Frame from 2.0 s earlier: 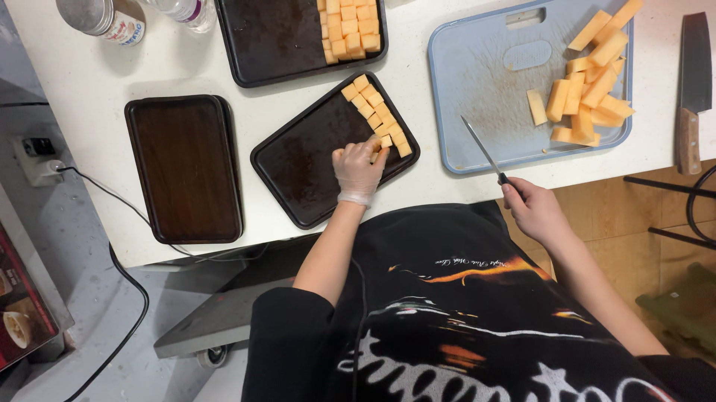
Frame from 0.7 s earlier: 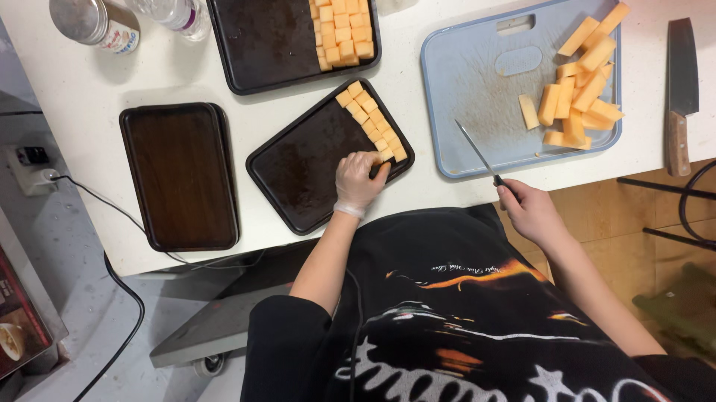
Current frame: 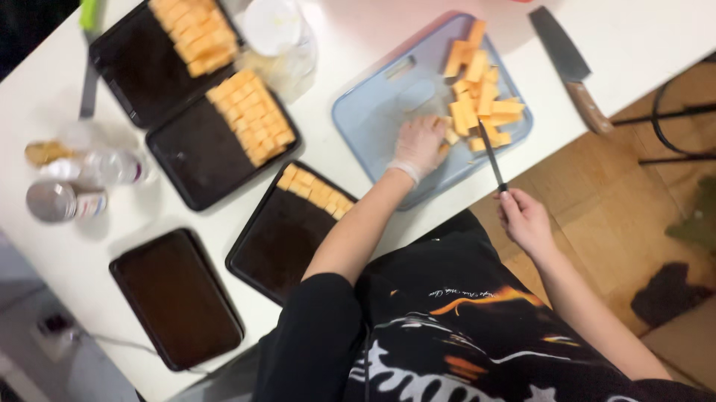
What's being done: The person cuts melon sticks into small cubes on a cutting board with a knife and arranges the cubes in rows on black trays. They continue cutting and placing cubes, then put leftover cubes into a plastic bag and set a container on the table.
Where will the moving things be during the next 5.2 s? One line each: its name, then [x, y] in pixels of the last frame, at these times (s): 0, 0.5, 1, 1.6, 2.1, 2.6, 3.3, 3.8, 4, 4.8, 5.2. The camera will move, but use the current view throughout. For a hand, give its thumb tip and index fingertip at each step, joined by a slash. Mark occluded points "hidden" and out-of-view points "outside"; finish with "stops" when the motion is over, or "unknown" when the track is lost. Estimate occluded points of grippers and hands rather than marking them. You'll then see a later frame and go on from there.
small black-handled knife: [494, 165] [517, 173] [551, 113] [560, 77] [599, 38] [596, 39] [590, 95] [581, 105] [578, 98] [590, 88] [590, 100]
thin melon slice: [450, 135] [447, 139] outside outside outside outside hidden hidden hidden hidden hidden
left hand: [446, 149]/[444, 125] [440, 151]/[435, 138] [427, 21]/outside outside [442, 10]/outside outside outside outside outside [471, 42]/[456, 4] [489, 60]/[475, 31]
right hand: [503, 195]/[495, 200] [526, 201]/[516, 206] [563, 141]/[549, 147] [574, 107]/[559, 114] [581, 68]/[576, 88] [573, 60]/[555, 80] [571, 115]/[555, 134] [563, 122]/[551, 135] [560, 116]/[548, 129] [573, 108]/[562, 126] [574, 119]/[564, 137]

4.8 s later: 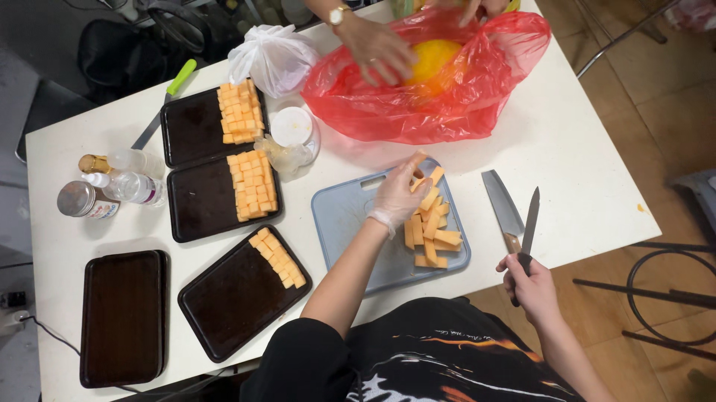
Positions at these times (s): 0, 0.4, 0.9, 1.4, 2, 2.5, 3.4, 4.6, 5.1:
small black-handled knife: [526, 246] [527, 256] [488, 124] [487, 108] [484, 226] [521, 335] [393, 287] [395, 299] [381, 285]
melon stick: [409, 233] [409, 233] [409, 233] [409, 233] [409, 233] [409, 224] [362, 257] [359, 257] [351, 258]
left hand: [429, 184]/[424, 155] [440, 200]/[436, 176] [414, 223]/[411, 202] [397, 225]/[393, 207] [399, 241]/[394, 223] [414, 252]/[412, 213] [372, 269]/[367, 253] [370, 267]/[365, 252] [362, 266]/[355, 255]
right hand: [510, 257]/[502, 270] [511, 267]/[503, 280] [488, 127]/[479, 145] [486, 108]/[478, 124] [486, 251]/[479, 246] [511, 359]/[508, 349] [395, 311]/[400, 289] [400, 324]/[403, 305] [384, 308]/[388, 289]

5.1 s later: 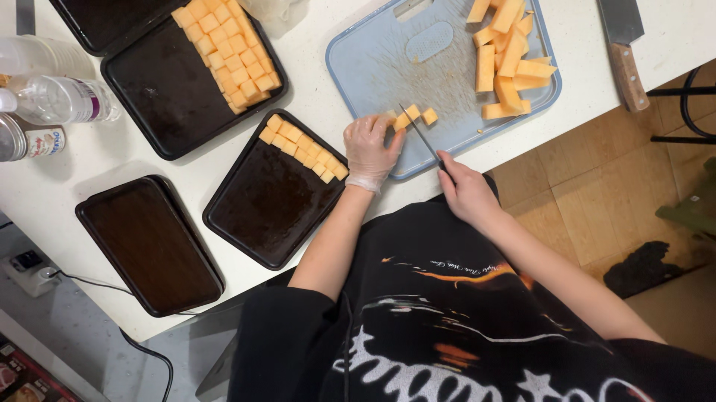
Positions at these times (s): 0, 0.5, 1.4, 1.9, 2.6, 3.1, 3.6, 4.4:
small black-handled knife: [431, 148] [431, 152] [445, 168] [474, 158] [472, 154] [468, 156] [460, 157] [476, 150]
melon cube: [413, 112] [413, 112] [413, 112] [424, 129] [415, 124] stops
left hand: [402, 131]/[392, 118] [402, 132]/[392, 120] [386, 123]/[383, 105] [426, 136]/[417, 119] [405, 127]/[400, 124] [413, 124]/[408, 115] [413, 134]/[405, 116] [426, 130]/[421, 109]
right hand: [440, 174]/[440, 151] [438, 175]/[438, 150] [460, 197]/[457, 174] [481, 185]/[483, 163] [478, 181]/[480, 159] [476, 185]/[477, 164] [467, 182]/[467, 160] [481, 179]/[484, 158]

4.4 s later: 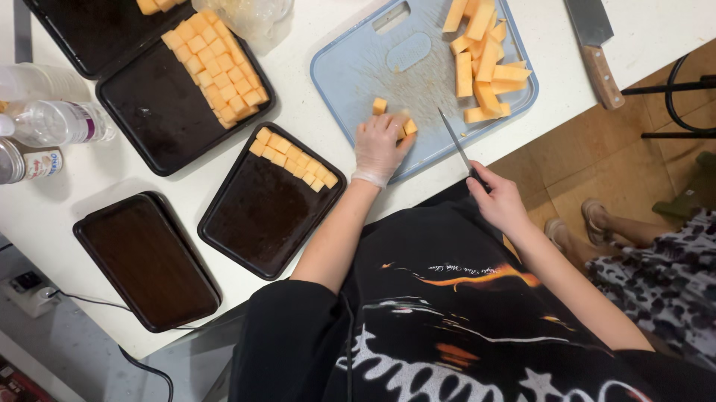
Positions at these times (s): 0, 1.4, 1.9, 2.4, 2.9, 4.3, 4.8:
small black-handled knife: [463, 154] [429, 168] [439, 174] [444, 167] [478, 164] [491, 132] [481, 106]
melon cube: [409, 126] [410, 125] [410, 125] [410, 125] [410, 125] [408, 126] [341, 179]
melon cube: [399, 132] [395, 132] [392, 131] [389, 129] [385, 127] hidden [339, 189]
left hand: [413, 137]/[407, 117] [396, 140]/[387, 127] [399, 147]/[403, 126] [401, 129]/[400, 123] outside [409, 138]/[402, 117] [353, 175]/[332, 175]
right hand: [470, 183]/[471, 162] [438, 190]/[436, 172] [458, 203]/[452, 181] [466, 194]/[460, 172] [487, 195]/[488, 170] [506, 153]/[496, 130] [496, 126]/[483, 103]

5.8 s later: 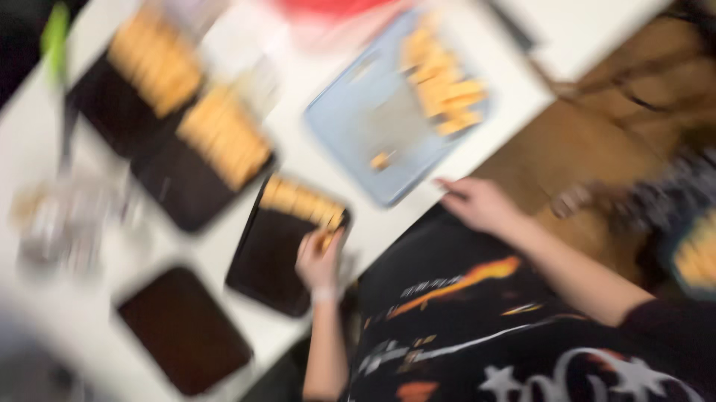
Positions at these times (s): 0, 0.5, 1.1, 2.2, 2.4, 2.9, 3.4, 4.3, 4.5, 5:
small black-handled knife: [447, 189] [464, 196] [463, 194] [400, 182] [391, 180] [389, 177] [431, 169] [443, 165] [434, 166] [434, 149]
melon cube: [326, 239] [398, 188] [396, 204] [272, 208] [273, 208] [275, 210] [267, 208] stops
melon cube: [372, 187] [383, 169] hidden [270, 210] [271, 212] [272, 212] hidden hidden hidden hidden
melon cube: [379, 162] [379, 162] [379, 162] [379, 162] [379, 162] [379, 162] [379, 162] [379, 162] [379, 162] [391, 149]
left hand: [341, 232]/[329, 231] [377, 168]/[383, 174] [381, 206]/[378, 197] [282, 211]/[270, 206] [282, 211]/[272, 207] [285, 214]/[272, 208] [303, 203]/[295, 197] [372, 162]/[367, 162] [380, 171]/[373, 151] [389, 163]/[377, 154]
right hand: [444, 200]/[438, 181] [463, 220]/[465, 198] [475, 214]/[465, 193] [416, 198]/[405, 180] [407, 196]/[397, 178] [407, 195]/[396, 176] [439, 190]/[435, 172] [455, 186]/[446, 169] [448, 184]/[438, 167] [450, 173]/[439, 156]

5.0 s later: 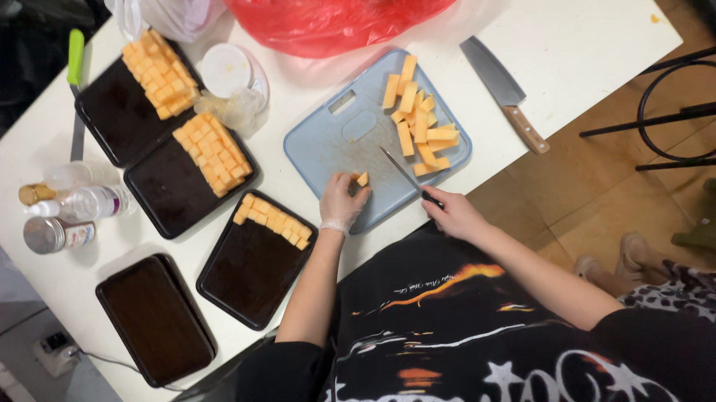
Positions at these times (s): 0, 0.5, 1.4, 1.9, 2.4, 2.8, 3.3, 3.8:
small black-handled knife: [413, 181] [391, 194] [394, 199] [402, 204] [416, 211] [431, 204] [408, 202] [417, 215]
melon cube: [362, 179] [363, 180] [364, 180] [364, 179] [348, 170] [341, 173] [287, 222] [297, 75]
left hand: [367, 188]/[357, 178] [368, 188]/[360, 180] [371, 186]/[364, 178] [367, 184]/[360, 175] [355, 170]/[347, 159] [348, 177]/[337, 161] [302, 218]/[291, 214] [312, 82]/[302, 77]
right hand: [423, 207]/[418, 188] [405, 218]/[394, 193] [405, 221]/[395, 196] [415, 225]/[406, 202] [428, 228]/[419, 207] [438, 219]/[431, 197] [415, 216]/[407, 194] [420, 232]/[417, 208]

